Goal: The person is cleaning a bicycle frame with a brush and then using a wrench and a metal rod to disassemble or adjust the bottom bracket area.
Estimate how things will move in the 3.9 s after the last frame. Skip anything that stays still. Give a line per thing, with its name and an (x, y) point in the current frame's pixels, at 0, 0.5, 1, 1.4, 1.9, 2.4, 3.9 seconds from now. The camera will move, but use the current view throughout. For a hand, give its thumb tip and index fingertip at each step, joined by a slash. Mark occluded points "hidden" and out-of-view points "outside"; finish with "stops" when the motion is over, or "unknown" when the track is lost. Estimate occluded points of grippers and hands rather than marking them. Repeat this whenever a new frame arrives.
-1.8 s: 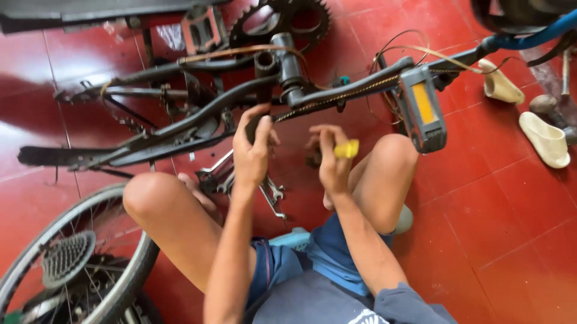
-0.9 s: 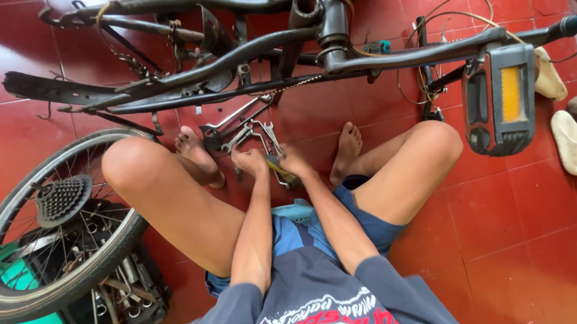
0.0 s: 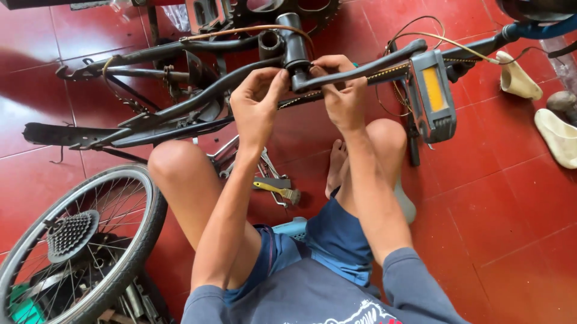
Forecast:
left hand: (285, 75)/(286, 77) (285, 79)/(282, 71) (281, 78)/(280, 70) (282, 74)/(281, 68) (285, 73)/(281, 64) (284, 73)/(278, 64) (283, 77)/(276, 66)
right hand: (314, 68)/(314, 65) (309, 76)/(312, 67) (312, 72)/(312, 66) (308, 78)/(309, 73) (314, 81)/(315, 66) (324, 92)/(316, 81) (325, 91)/(320, 67)

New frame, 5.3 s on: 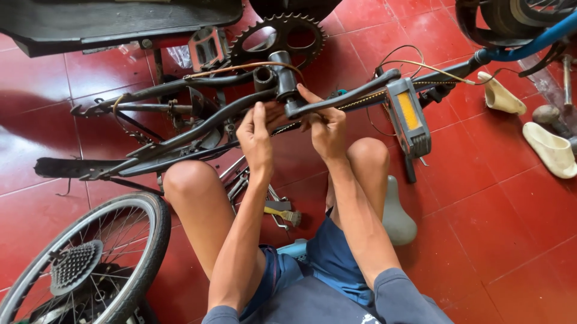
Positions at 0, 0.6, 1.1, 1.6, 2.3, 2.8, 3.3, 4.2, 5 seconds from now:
yellow-handled brush: (282, 214) (282, 214) (282, 214) (282, 214) (282, 214) (266, 208) (284, 197) (295, 196) (295, 196)
flat dark metal bar: (278, 205) (278, 205) (278, 205) (278, 205) (278, 205) (278, 205) (267, 197) (242, 195) (243, 167)
left hand: (260, 104)/(271, 101) (269, 109)/(279, 99) (274, 103)/(283, 102) (276, 99)/(281, 103) (278, 148)/(271, 133) (266, 214)/(261, 215) (271, 212)/(265, 211) (255, 211)/(248, 211) (264, 168)/(262, 177)
right hand: (314, 114)/(300, 95) (309, 109)/(299, 83) (305, 98)/(304, 93) (304, 96)/(303, 95) (287, 151)/(285, 154) (277, 218)/(281, 206) (286, 208)/(292, 208) (260, 208)/(265, 208) (264, 176)/(263, 182)

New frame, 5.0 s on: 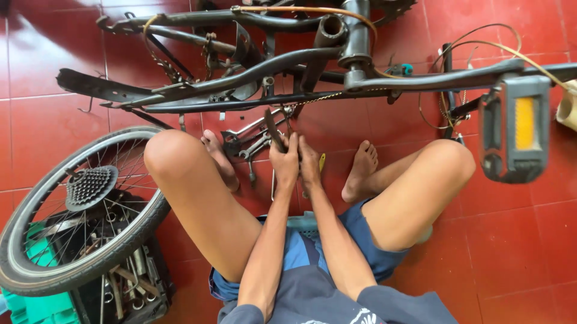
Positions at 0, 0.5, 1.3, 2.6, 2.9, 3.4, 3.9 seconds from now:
flat dark metal bar: (275, 132) (283, 181) (475, 210) (273, 187) stops
thin metal rod: (278, 128) (291, 128) (325, 33) (288, 30) outside outside outside
long offset ring wrench: (273, 183) (273, 183) (273, 183) (279, 170) (294, 172) (359, 236) (538, 281)
left hand: (294, 137)/(290, 146) (312, 142)/(308, 166) (337, 67)/(338, 45) (275, 12)/outside outside (426, 15)/outside (427, 23)/outside
right hand: (292, 145)/(289, 150) (332, 144)/(314, 159) (442, 208)/(429, 196) (275, 197)/(279, 186) (291, 183)/(290, 185) (374, 257)/(357, 255) (518, 299)/(501, 283)

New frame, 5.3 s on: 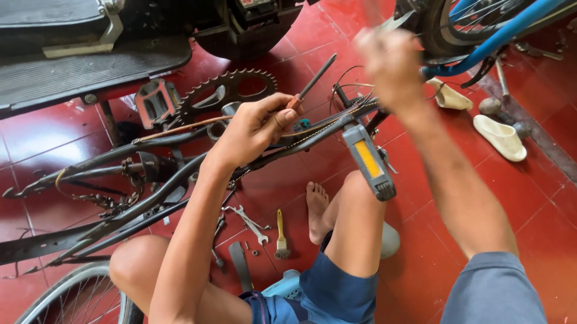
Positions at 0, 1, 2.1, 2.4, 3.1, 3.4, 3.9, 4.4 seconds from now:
thin metal rod: (304, 92) (282, 86) (296, 89) (298, 85) (304, 91) (313, 100) (318, 101) (317, 96)
long offset ring wrench: (383, 40) (404, 36) (375, 35) (374, 37) (380, 39) (381, 40) stops
left hand: (293, 112)/(300, 115) (279, 105)/(291, 101) (290, 111)/(297, 98) (288, 107)/(297, 87) (293, 112)/(303, 100) (300, 118)/(309, 105) (304, 121)/(312, 106) (302, 117)/(312, 101)
right hand: (364, 33)/(375, 66) (382, 18)/(410, 55) (360, 18)/(397, 50) (359, 22)/(394, 53) (362, 25)/(398, 57) (365, 26)/(400, 60) (368, 31)/(401, 62) (368, 35)/(402, 65)

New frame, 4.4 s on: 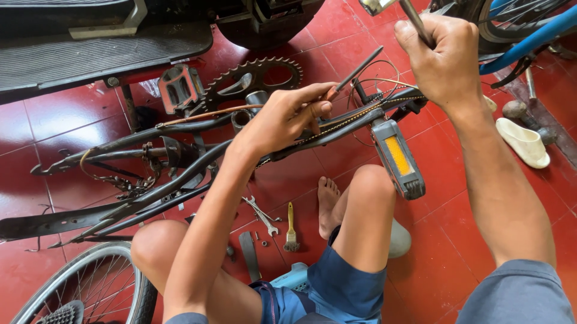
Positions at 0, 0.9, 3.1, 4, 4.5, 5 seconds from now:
thin metal rod: (343, 85) (201, 83) (195, 152) (193, 151) (185, 153) (190, 154)
long offset ring wrench: (422, 31) (371, 82) (143, 87) (99, 126) (125, 118) (152, 110)
left hand: (326, 106)/(336, 90) (231, 107)/(240, 97) (212, 150)/(212, 147) (211, 150)/(214, 146) (203, 149)/(207, 141) (209, 150)/(209, 147)
right hand: (400, 23)/(435, 56) (350, 85)/(363, 106) (151, 95)/(169, 92) (121, 107)/(137, 101) unknown

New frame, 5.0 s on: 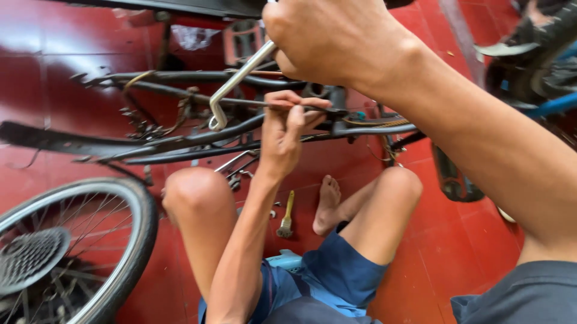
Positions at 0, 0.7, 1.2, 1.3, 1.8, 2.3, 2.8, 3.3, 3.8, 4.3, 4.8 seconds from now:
thin metal rod: (277, 105) (288, 109) (285, 106) (299, 93) (307, 131) (395, 67) (430, 58) (437, 63) (436, 69) (435, 70) (430, 71)
long offset ring wrench: (267, 50) hidden hidden hidden (446, 103) (395, 117) (410, 119) (406, 120) (409, 118) (407, 119) (510, 52)
crank arm with yellow-reflector pedal: (433, 144) (433, 144) (433, 144) (433, 144) (433, 144) (435, 128) (435, 128) (435, 129) (436, 128) (437, 128) (443, 126)
left hand: (298, 106)/(296, 104) (308, 111)/(309, 104) (298, 107)/(298, 105) (319, 111)/(318, 103) (326, 106)/(327, 105) (409, 55)/(421, 60) (429, 77)/(425, 80) (439, 79)/(437, 82) (439, 84)/(440, 88) (436, 85)/(435, 90) (429, 90)/(404, 86)

